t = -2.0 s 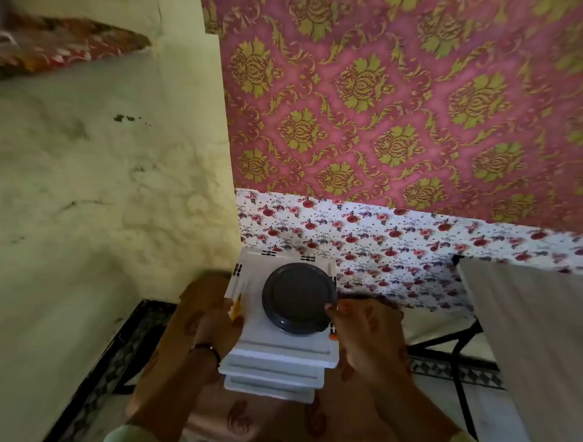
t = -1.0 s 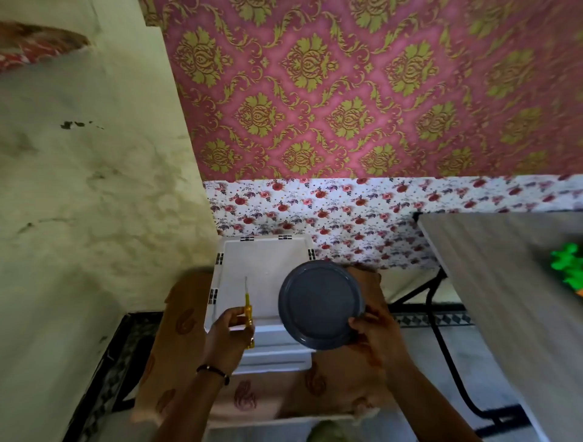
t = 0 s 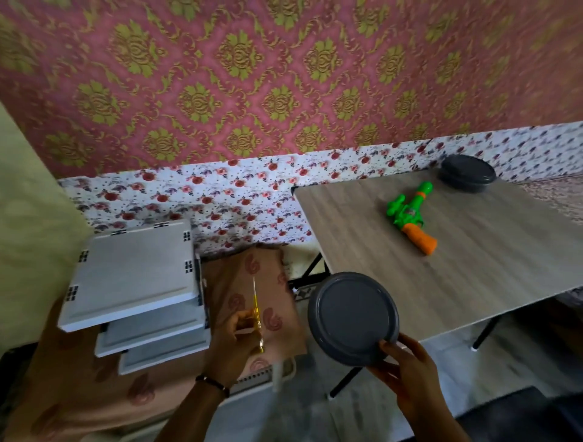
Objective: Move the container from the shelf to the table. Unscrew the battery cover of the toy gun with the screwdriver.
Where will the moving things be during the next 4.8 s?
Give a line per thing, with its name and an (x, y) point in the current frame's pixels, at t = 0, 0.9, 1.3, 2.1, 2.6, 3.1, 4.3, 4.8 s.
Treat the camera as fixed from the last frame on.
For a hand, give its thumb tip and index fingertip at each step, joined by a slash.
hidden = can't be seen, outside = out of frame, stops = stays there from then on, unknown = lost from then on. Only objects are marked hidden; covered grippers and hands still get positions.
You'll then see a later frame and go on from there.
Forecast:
round dark gray lidded container: (353, 319) (400, 257) (422, 234) (511, 216) stops
yellow screwdriver: (258, 316) (334, 250) (369, 227) (461, 216) (445, 217) (440, 217) (459, 220) (463, 226)
green and orange toy gun: (409, 216) (409, 216) (409, 216) (409, 216) (409, 216) (409, 216) (413, 203) (413, 203)
left hand: (266, 337)/(261, 317) (337, 260)/(337, 251) (373, 233)/(369, 225) (460, 223)/(466, 213) (458, 221)/(443, 217) (446, 219)/(442, 213) (420, 227)/(408, 225) (410, 216)/(418, 217)
right hand: (379, 343)/(387, 332) (426, 269)/(431, 263) (452, 241)/(452, 236) (540, 218)/(536, 220) (501, 235)/(499, 229) (459, 214)/(439, 223) (463, 218)/(465, 219) (472, 221)/(469, 220)

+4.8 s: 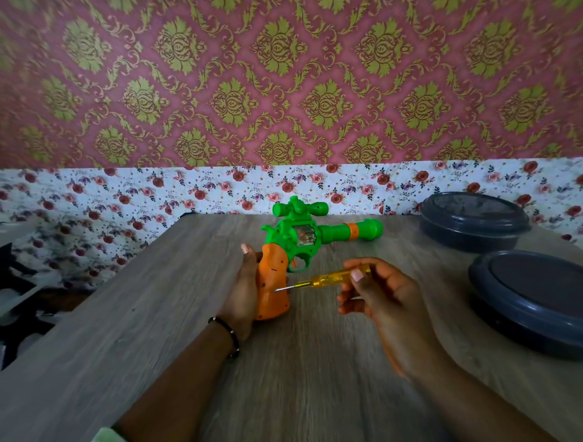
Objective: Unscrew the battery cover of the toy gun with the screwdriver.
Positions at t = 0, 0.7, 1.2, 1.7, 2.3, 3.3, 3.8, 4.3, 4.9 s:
yellow screwdriver: (326, 279) (316, 284) (319, 292) (318, 300) (318, 299) (316, 293) (315, 298) stops
left hand: (246, 248)/(280, 259) (245, 245)/(270, 245) (249, 243)/(278, 240) (249, 245)/(276, 241) (250, 247)/(278, 244) (251, 246)/(277, 243) (253, 243)/(273, 240) (256, 241)/(280, 244) (248, 242)/(275, 240)
right hand: (353, 273)/(341, 267) (339, 283)/(334, 275) (335, 289)/(334, 288) (327, 293)/(342, 309) (330, 290)/(342, 305) (321, 299)/(326, 296) (315, 300)/(321, 298) (313, 301)/(329, 307) (320, 303)/(329, 303)

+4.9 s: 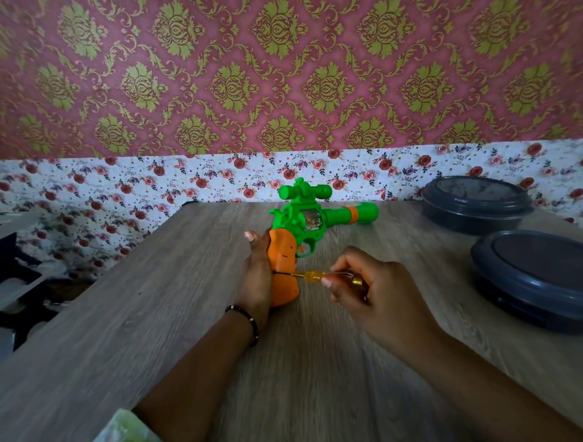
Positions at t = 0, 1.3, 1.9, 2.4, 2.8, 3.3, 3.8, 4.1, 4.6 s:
right hand: (325, 278)/(333, 280) (318, 283)/(323, 278) (318, 288)/(324, 286) (317, 284)/(332, 285) (323, 282)/(334, 284) (328, 274)/(333, 278) (331, 273)/(331, 293) (318, 288)/(320, 284) (320, 287)/(323, 281)

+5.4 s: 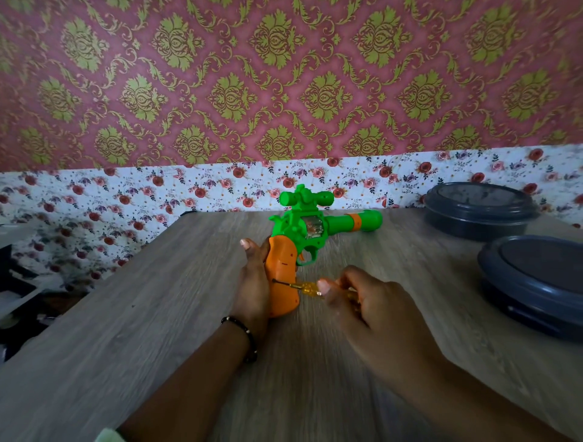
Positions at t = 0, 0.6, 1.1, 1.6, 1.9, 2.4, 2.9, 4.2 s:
left hand: (247, 235)/(278, 232) (247, 234)/(278, 232) (251, 233)/(282, 232) (251, 233)/(281, 231) (259, 234)/(279, 234) (254, 230)/(280, 230) stops
right hand: (320, 290)/(332, 301) (318, 286)/(325, 293) (320, 285)/(331, 291) (322, 287)/(330, 287) (319, 290)/(320, 286) (321, 294)/(316, 281) (314, 294)/(315, 283) (322, 290)/(335, 295)

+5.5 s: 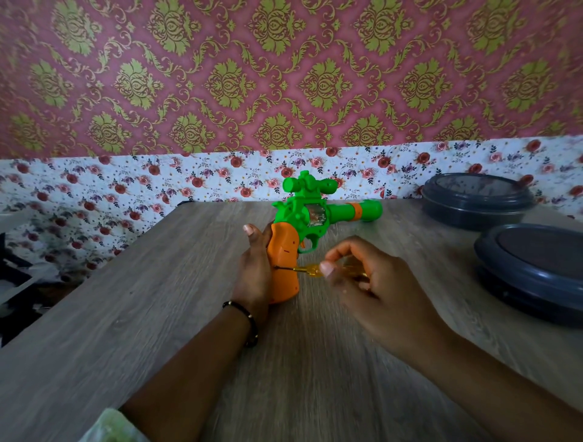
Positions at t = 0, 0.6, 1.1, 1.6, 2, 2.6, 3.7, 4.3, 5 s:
right hand: (320, 268)/(324, 269) (322, 268)/(328, 274) (321, 259)/(328, 271) (323, 270)/(338, 282) (322, 267)/(328, 273) (325, 267)/(333, 269) (318, 276)/(321, 278) (318, 278)/(324, 270) (321, 270)/(324, 273)

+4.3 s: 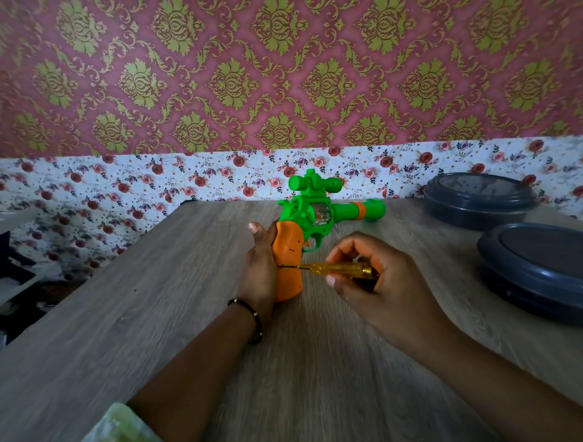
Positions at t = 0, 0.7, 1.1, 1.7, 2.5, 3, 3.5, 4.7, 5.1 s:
yellow screwdriver: (325, 269) (322, 271) (322, 269) (325, 271) (326, 268) (327, 269) (367, 245) (325, 279) (348, 267)
green and orange toy gun: (312, 216) (311, 216) (311, 216) (312, 216) (312, 216) (312, 216) (323, 218) (330, 223) (323, 222)
left hand: (257, 219)/(285, 216) (252, 219)/(283, 217) (249, 219)/(285, 217) (260, 216)/(283, 217) (257, 211)/(289, 217) (255, 212)/(285, 217) (263, 220)/(308, 224) (282, 228)/(327, 226) (297, 229)/(325, 241)
right hand: (322, 276)/(328, 268) (325, 267)/(328, 271) (325, 266)/(325, 270) (332, 252)/(345, 282) (322, 272)/(324, 268) (328, 265)/(333, 267) (350, 252)/(345, 247) (328, 292)/(327, 278) (337, 274)/(340, 259)

